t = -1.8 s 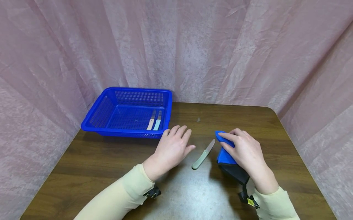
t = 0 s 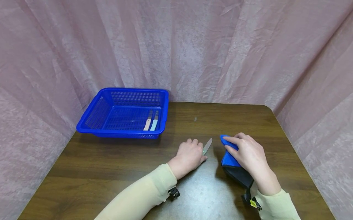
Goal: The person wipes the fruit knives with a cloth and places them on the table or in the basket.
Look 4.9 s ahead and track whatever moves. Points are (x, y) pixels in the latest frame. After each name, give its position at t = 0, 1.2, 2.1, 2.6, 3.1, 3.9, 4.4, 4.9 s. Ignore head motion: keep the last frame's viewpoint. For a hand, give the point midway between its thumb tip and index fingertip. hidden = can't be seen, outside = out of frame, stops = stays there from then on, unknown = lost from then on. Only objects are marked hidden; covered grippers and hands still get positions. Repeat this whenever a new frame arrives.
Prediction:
green-handled fruit knife: (204, 152) (202, 149) (189, 138) (180, 136) (175, 133) (173, 131) stops
blue and black cloth: (232, 161) (232, 162) (226, 158) (218, 154) (212, 150) (197, 151) (193, 153) (192, 154)
left hand: (200, 155) (195, 150) (185, 140) (177, 137) (172, 135) (170, 132) stops
right hand: (223, 142) (223, 143) (217, 138) (208, 134) (201, 130) (186, 130) (181, 133) (180, 133)

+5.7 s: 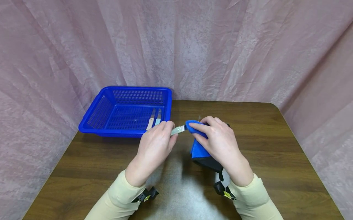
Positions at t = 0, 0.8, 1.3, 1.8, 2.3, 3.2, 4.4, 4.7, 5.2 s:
blue and black cloth: (201, 151) (206, 147) (209, 146) (210, 145) (209, 144) (198, 155) (200, 153) (203, 151) (206, 148)
right hand: (189, 130) (195, 126) (198, 125) (200, 124) (199, 123) (185, 133) (188, 131) (190, 130) (195, 127)

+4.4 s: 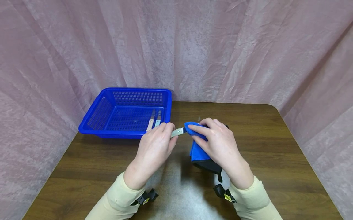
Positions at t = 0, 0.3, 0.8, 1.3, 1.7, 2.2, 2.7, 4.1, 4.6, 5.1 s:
blue and black cloth: (200, 153) (203, 151) (206, 149) (209, 147) (211, 145) (212, 144) (211, 145) (209, 147) (201, 153) (197, 156)
right hand: (188, 132) (190, 130) (195, 127) (199, 126) (202, 124) (203, 122) (202, 124) (198, 125) (189, 131) (185, 134)

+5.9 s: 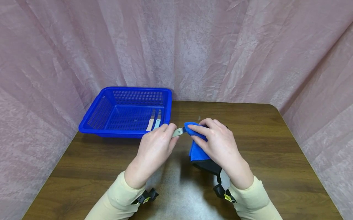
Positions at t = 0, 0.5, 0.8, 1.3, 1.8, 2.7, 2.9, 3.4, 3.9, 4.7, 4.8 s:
blue and black cloth: (200, 153) (203, 151) (205, 150) (207, 148) (209, 146) (199, 153) (199, 154) (198, 154) (199, 154) (206, 148) (206, 148)
right hand: (188, 132) (191, 130) (194, 128) (197, 127) (200, 125) (188, 131) (187, 132) (186, 134) (188, 133) (196, 128) (197, 128)

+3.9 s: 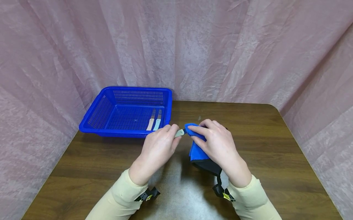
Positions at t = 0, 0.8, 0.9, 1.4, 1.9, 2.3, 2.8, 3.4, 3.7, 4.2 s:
green-handled fruit knife: (179, 133) (178, 131) (178, 131) (176, 131) (175, 129) (174, 129) (163, 124) (148, 114) (145, 113) (143, 111)
blue and black cloth: (200, 153) (206, 148) (207, 148) (209, 146) (215, 147) (220, 149) (218, 152) (217, 151) (215, 151) (213, 152)
left hand: (178, 134) (176, 133) (176, 133) (175, 132) (172, 132) (170, 130) (159, 126) (145, 117) (142, 117) (140, 114)
right hand: (188, 132) (196, 128) (197, 127) (199, 126) (206, 127) (210, 130) (208, 133) (206, 133) (205, 133) (202, 134)

